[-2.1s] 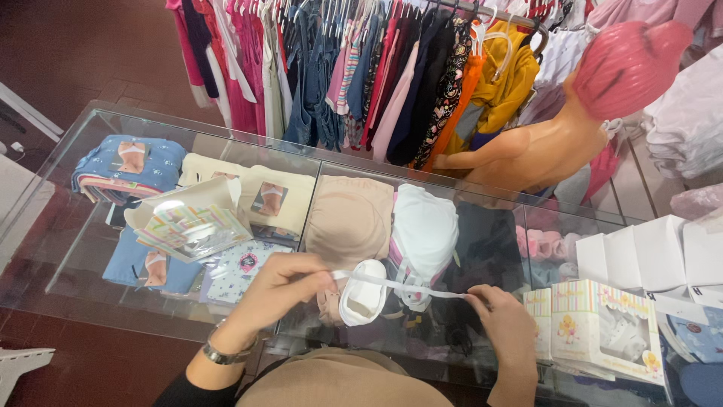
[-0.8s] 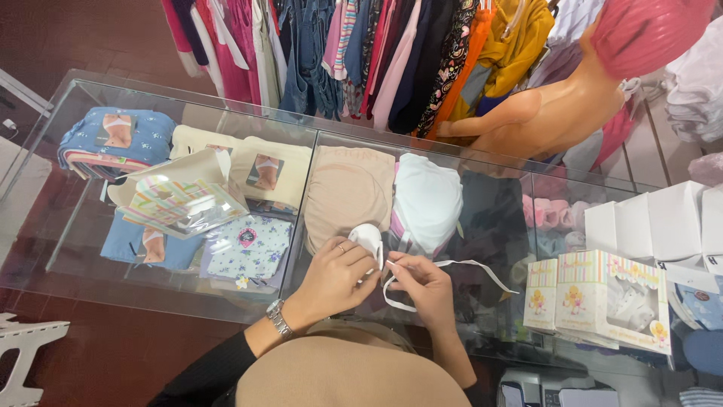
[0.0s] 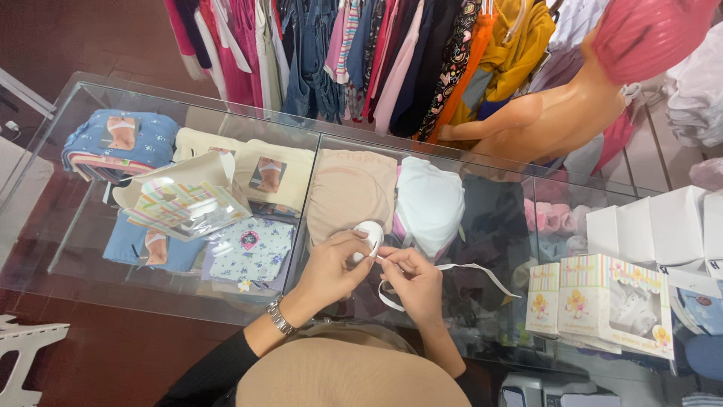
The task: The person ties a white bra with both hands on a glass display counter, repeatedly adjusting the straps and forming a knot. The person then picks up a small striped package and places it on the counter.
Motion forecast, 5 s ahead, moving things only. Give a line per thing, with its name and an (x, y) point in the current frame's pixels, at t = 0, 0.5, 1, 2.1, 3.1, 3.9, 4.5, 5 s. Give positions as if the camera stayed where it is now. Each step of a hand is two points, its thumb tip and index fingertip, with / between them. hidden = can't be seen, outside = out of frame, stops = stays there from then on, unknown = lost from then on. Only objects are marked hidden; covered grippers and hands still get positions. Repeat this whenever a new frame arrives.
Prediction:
white baby shoe with lace: (365, 249) (368, 246) (367, 251) (371, 256) (362, 273) (374, 263) (378, 266) (383, 265)
left hand: (371, 259)/(372, 255) (377, 261)/(379, 257) (378, 255)/(379, 256) (378, 253)/(376, 253) (372, 275)/(366, 270) (369, 265)/(363, 274) (327, 226)/(309, 251) (269, 217)/(266, 228)
right hand: (382, 263)/(382, 261) (386, 261)/(385, 256) (389, 257)/(385, 256) (380, 273)/(379, 260) (372, 285)/(371, 266) (384, 283)/(386, 258) (398, 284)/(391, 264) (402, 281)/(399, 269)

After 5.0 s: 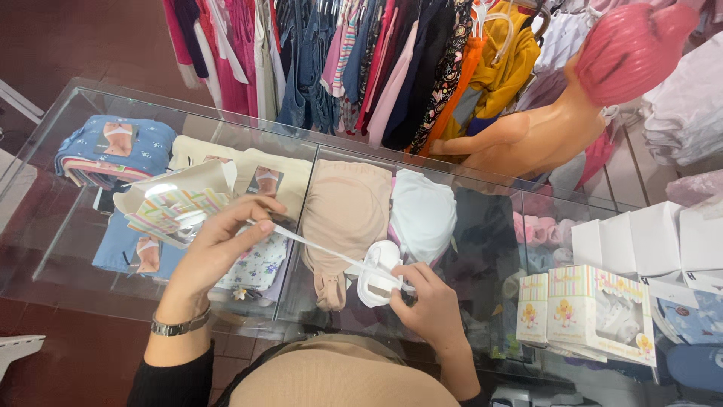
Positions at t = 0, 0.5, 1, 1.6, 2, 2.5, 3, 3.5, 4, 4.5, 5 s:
white baby shoe with lace: (380, 274) (383, 272) (394, 266) (382, 273) (380, 275) (378, 276) (377, 278) (378, 277) (378, 269) (387, 260) (393, 262)
left hand: (270, 224)/(266, 235) (289, 243)/(288, 259) (420, 282)/(420, 288) (385, 260)/(378, 253) (377, 252)/(373, 255) (371, 250)/(375, 251) (370, 254)/(374, 253) (368, 252)/(373, 250) (356, 248)/(356, 257) (306, 218)/(306, 223) (272, 210)/(282, 202)
right hand: (397, 290)/(394, 278) (396, 287)/(401, 260) (453, 287)/(451, 284) (395, 246)/(397, 245) (385, 253)/(387, 246) (383, 254)/(382, 251) (381, 257)/(384, 255) (380, 256)/(380, 241) (365, 280)/(378, 278) (378, 289)/(398, 293) (392, 288)/(410, 289)

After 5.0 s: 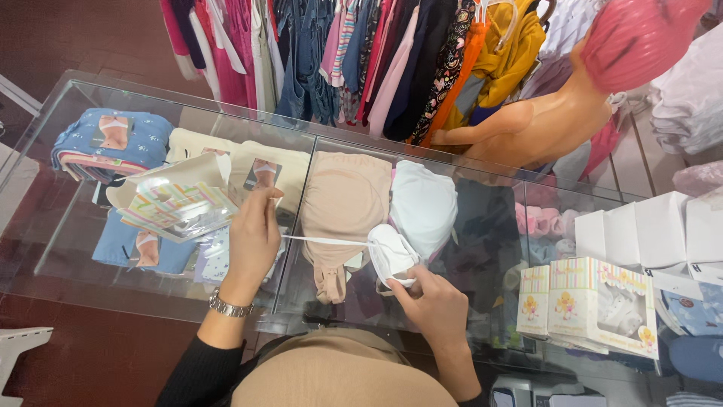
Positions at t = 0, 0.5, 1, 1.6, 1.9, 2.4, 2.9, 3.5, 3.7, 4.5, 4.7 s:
white baby shoe with lace: (392, 256) (390, 259) (390, 261) (387, 260) (383, 263) (379, 265) (377, 265) (376, 265) (375, 266) (385, 276) (384, 274)
left hand: (268, 205)/(279, 196) (362, 248)/(362, 237) (370, 257)/(361, 259) (368, 248)/(364, 255) (359, 247)/(359, 253) (365, 249)/(354, 259) (361, 246)/(348, 257) (362, 245)/(354, 244) (358, 240)/(357, 243) (391, 251)/(399, 251) (379, 241)/(387, 240)
right hand: (392, 282)/(409, 283) (391, 289)/(408, 288) (383, 292)/(405, 290) (382, 293)/(403, 291) (380, 296)/(402, 292) (356, 288)/(373, 259) (362, 279)/(370, 259) (367, 279)/(373, 259) (364, 280)/(360, 263) (443, 236)/(440, 213) (434, 236)/(431, 224)

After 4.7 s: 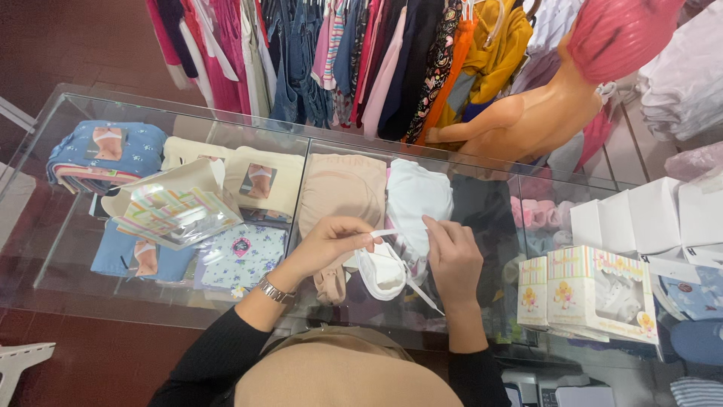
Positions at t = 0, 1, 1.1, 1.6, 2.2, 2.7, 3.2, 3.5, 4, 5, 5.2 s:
white baby shoe with lace: (382, 270) (380, 267) (380, 267) (384, 268) (378, 262) (370, 257) (371, 259) (374, 259) (384, 269) (396, 255) (393, 255)
left hand: (375, 237)/(383, 236) (357, 235)/(372, 243) (362, 236)/(370, 229) (402, 273)/(383, 250) (387, 263)/(384, 256) (378, 258)/(381, 251) (378, 255)/(383, 255) (382, 256)/(383, 251) (383, 256)/(381, 260) (356, 322)/(350, 325) (370, 297)/(368, 298)
right hand: (430, 230)/(426, 218) (399, 254)/(407, 242) (397, 254)/(406, 243) (396, 250)/(405, 241) (396, 253)/(406, 244) (392, 254)/(400, 248) (392, 256)/(404, 256) (392, 258)/(408, 260) (383, 281)/(399, 241) (414, 263)/(422, 227) (411, 263)/(417, 230)

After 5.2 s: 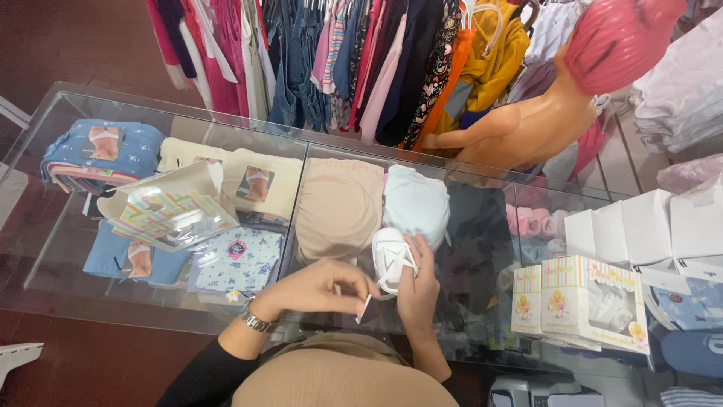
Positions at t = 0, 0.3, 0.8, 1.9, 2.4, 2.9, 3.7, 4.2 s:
left hand: (367, 302)/(365, 303) (375, 254)/(378, 247) (383, 256)/(375, 245) (373, 263)/(375, 268) (371, 257)/(373, 267) (369, 254)/(368, 264) (397, 260)/(394, 276) (371, 249)/(373, 249)
right hand: (408, 268)/(415, 235) (404, 271)/(410, 237) (402, 271)/(412, 235) (406, 272)/(421, 237) (386, 259)/(378, 258) (396, 257)/(397, 237) (404, 267)/(399, 264) (415, 259)/(416, 257)

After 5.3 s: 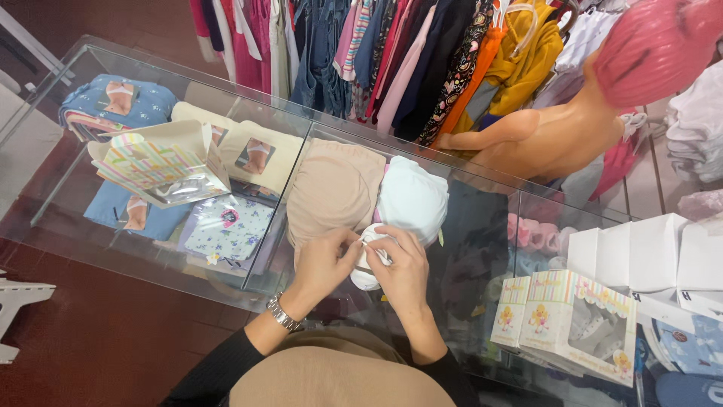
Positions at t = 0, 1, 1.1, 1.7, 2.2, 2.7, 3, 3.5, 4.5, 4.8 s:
left hand: (360, 246)/(360, 244) (349, 242)/(359, 241) (349, 245)/(354, 242) (330, 245)/(331, 249) (244, 224)/(248, 227) (303, 260)/(300, 253) (353, 253)/(361, 238) (360, 249)/(362, 251) (357, 247)/(361, 243) (354, 245)/(356, 246)
right hand: (370, 249)/(370, 250) (360, 250)/(358, 248) (357, 255)/(357, 249) (351, 289)/(366, 287) (363, 286)/(380, 288) (362, 290)/(377, 289) (364, 287)/(377, 289) (356, 274)/(374, 251) (354, 272)/(367, 248) (350, 272)/(366, 247)

